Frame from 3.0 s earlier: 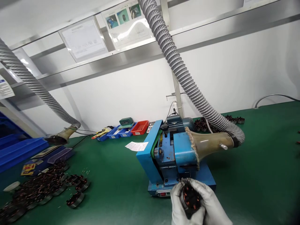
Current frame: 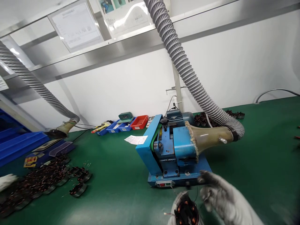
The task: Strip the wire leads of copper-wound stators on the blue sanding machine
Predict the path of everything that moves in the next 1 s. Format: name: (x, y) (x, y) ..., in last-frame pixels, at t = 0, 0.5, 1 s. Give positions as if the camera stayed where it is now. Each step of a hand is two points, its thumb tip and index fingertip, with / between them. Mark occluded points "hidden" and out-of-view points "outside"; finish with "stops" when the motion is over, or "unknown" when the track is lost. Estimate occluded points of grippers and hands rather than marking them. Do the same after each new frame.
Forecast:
black copper-wound stator: hidden (198, 217) (190, 193)
right hand: (206, 195)/(201, 179) (198, 187)/(194, 184) (193, 188)/(191, 174)

